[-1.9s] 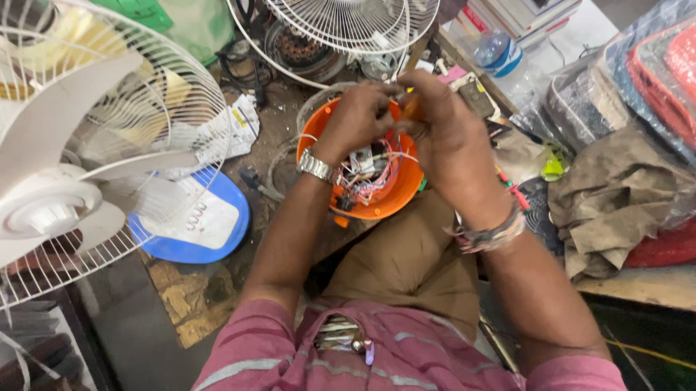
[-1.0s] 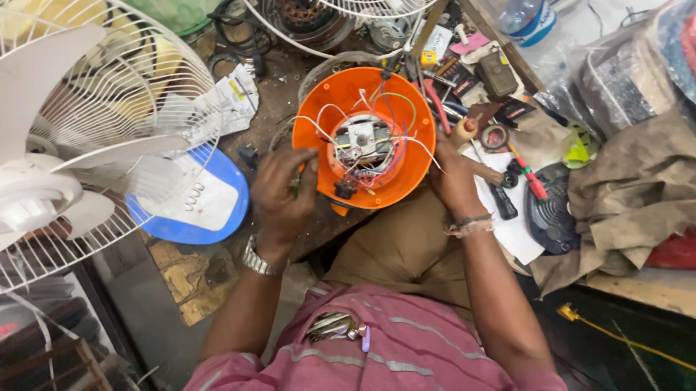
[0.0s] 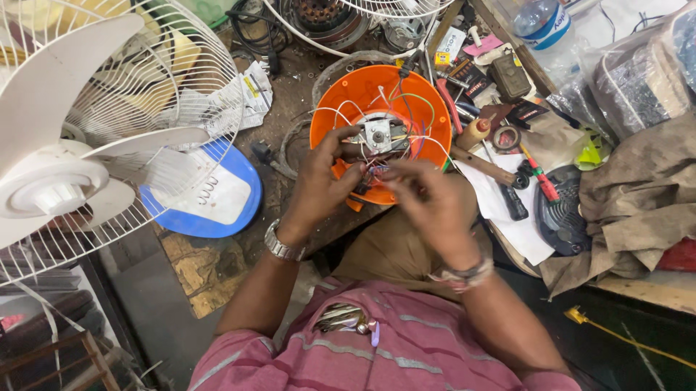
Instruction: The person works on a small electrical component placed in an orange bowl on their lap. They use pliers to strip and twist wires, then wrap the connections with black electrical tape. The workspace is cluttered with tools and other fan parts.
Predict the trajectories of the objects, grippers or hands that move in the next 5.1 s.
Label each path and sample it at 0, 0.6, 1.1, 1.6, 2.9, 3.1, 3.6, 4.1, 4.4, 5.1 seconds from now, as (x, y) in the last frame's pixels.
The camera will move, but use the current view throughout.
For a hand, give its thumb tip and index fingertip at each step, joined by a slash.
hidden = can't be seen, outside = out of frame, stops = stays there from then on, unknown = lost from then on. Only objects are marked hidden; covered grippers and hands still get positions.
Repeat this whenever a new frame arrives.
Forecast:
left hand: (361, 167)/(356, 130) (310, 148)/(310, 111) (304, 141)/(284, 102) (348, 182)/(361, 158) (341, 108)/(341, 99) (339, 108)/(340, 99) (343, 114)/(344, 104) (341, 114)/(342, 105) (342, 113)/(344, 104) (348, 112)/(350, 104)
right hand: (387, 185)/(392, 162) (451, 155)/(450, 137) (452, 151)/(448, 138) (460, 163)/(448, 146) (430, 88)/(426, 76) (433, 87)/(427, 74) (445, 187)/(453, 172) (462, 235)/(458, 229) (470, 229)/(468, 222) (456, 163)/(460, 146)

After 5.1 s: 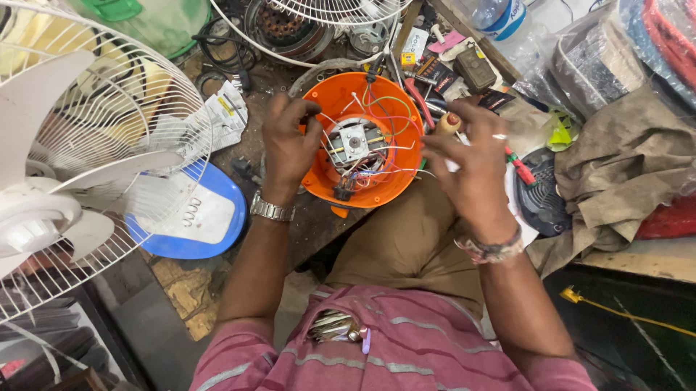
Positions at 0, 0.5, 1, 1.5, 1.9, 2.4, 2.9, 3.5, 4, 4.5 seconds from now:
orange motor housing with wires: (359, 140) (360, 140) (350, 136) (345, 139) (345, 139) (345, 139) (345, 139) (345, 139) (352, 135) (351, 134)
amber-handled screwdriver: (401, 83) (401, 83) (401, 83) (401, 83) (401, 83) (401, 83) (401, 83) (413, 87) (422, 68) (466, 75)
left hand: (315, 118)/(315, 110) (317, 120)/(316, 109) (304, 117)/(299, 106) (347, 176)/(340, 166) (329, 160)/(327, 157) (291, 155)/(291, 144) (281, 153)/(274, 141) (328, 160)/(312, 131) (332, 163)/(322, 139) (332, 162)/(324, 138)
right hand: (426, 156)/(427, 139) (385, 152)/(387, 141) (404, 136)/(408, 128) (378, 182)/(388, 162) (414, 143)/(415, 135) (432, 151)/(433, 140) (432, 162)/(429, 150) (408, 116)/(414, 109) (407, 97)/(414, 88) (477, 88)/(475, 80)

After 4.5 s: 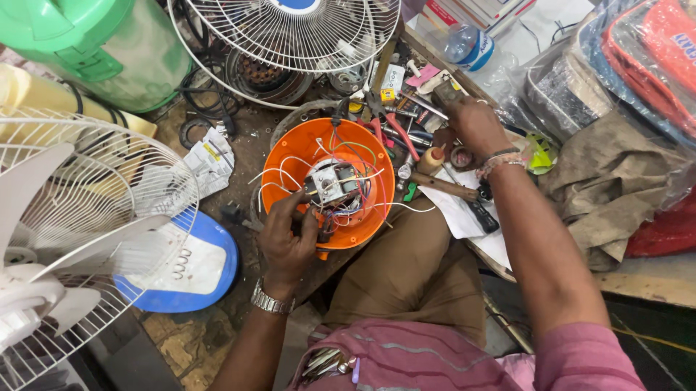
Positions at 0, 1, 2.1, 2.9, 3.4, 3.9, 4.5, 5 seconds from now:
orange motor housing with wires: (327, 184) (330, 177) (319, 166) (316, 163) (320, 157) (317, 172) stops
red-handled pliers: (389, 125) (388, 121) (409, 266) (362, 213) (396, 227) (348, 292) (320, 265) (327, 251)
amber-handled screwdriver: (437, 113) (447, 124) stops
left hand: (312, 210)/(301, 189) (327, 206)/(320, 187) (330, 203)/(320, 204) (329, 202)/(320, 202) (328, 194)/(319, 196) (316, 188)/(313, 184) (309, 197)/(304, 189) (310, 196)/(305, 191)
right hand: (451, 117)/(448, 110) (388, 147)/(401, 130) (399, 288)/(411, 279) (371, 215)/(363, 204) (386, 229)/(387, 209) (368, 307)/(346, 290) (346, 263)/(310, 252) (339, 255)/(335, 259)

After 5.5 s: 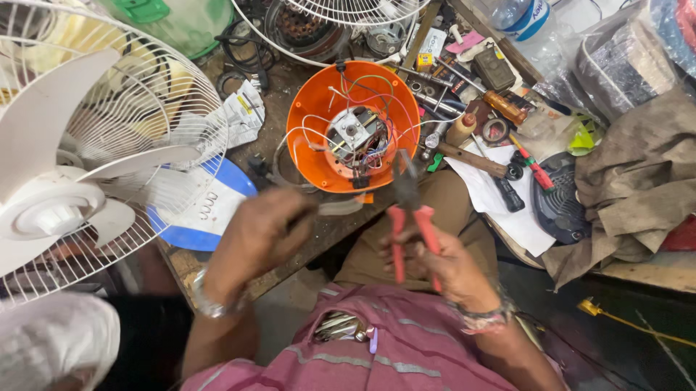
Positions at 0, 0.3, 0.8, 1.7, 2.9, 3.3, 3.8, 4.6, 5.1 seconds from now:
red-handled pliers: (410, 217) (440, 200) (420, 165) (410, 163) (400, 168) (397, 169) (407, 163) stops
left hand: (304, 218)/(303, 208) (296, 205)/(297, 198) (355, 158)/(352, 140) (374, 150)/(377, 151) (376, 155)/(380, 158) (375, 154)/(376, 160) (378, 156)/(379, 158) (375, 155)/(376, 157) (373, 155)/(372, 159)
right hand: (418, 252)/(402, 237) (432, 232)/(428, 222) (439, 201)/(431, 167) (417, 206)/(423, 166) (414, 205)/(419, 174) (410, 211)/(419, 178) (422, 200)/(422, 191) (418, 193)/(406, 187) (431, 203)/(428, 184)

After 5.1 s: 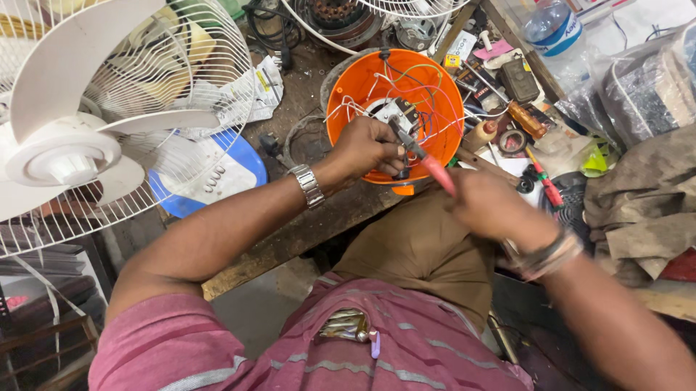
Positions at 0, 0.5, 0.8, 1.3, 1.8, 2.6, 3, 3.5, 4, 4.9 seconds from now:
red-handled pliers: (430, 163) (446, 162) (442, 164) (472, 239) (389, 212) (400, 205) stops
short white wire piece: hidden hidden hidden (410, 121) (320, 185) (325, 186) (325, 186) hidden hidden hidden
left hand: (400, 149)/(399, 153) (399, 149)/(400, 150) (402, 152)/(401, 152) (415, 127)/(412, 128) (307, 201)/(302, 198) (311, 138)/(303, 133) (410, 167)/(409, 143) (401, 145)/(399, 142) (378, 131)/(372, 127) (405, 167)/(394, 166)
right hand: (453, 206)/(450, 187) (466, 186)/(447, 181) (460, 202)/(448, 183) (485, 282)/(473, 257) (403, 227)/(394, 201) (410, 226)/(412, 207) (426, 190)/(426, 172) (421, 192)/(422, 175) (426, 193)/(425, 174) (483, 171)/(483, 161)

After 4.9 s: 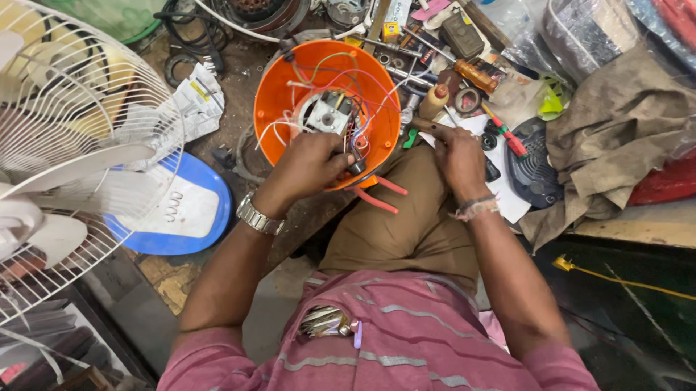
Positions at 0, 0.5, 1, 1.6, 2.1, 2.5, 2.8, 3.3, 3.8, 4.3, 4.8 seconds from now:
orange motor housing with wires: (327, 114) (320, 117) (323, 112) (320, 114) (325, 100) (325, 97) (326, 96) (325, 98) (321, 102) stops
black-handled screwdriver: (490, 171) (490, 171) (490, 171) (490, 171) (490, 171) (490, 171) (490, 171) (481, 158) (588, 154) (411, 104) (394, 85)
left hand: (351, 159)/(341, 161) (344, 157)/(346, 162) (347, 151)/(345, 158) (349, 145)/(346, 154) (359, 131)/(355, 133) (358, 127)/(357, 131) (357, 126)/(356, 132) (359, 126)/(355, 137) (355, 132)/(351, 135) stops
right hand: (438, 144)/(436, 133) (450, 133)/(451, 126) (507, 144)/(513, 129) (380, 117)/(383, 108) (386, 130)/(382, 110) (517, 92)/(521, 79) (516, 145)/(521, 133) (479, 173)/(492, 154) (565, 159)/(602, 146) (407, 104)/(453, 34) (386, 85)/(414, 21)

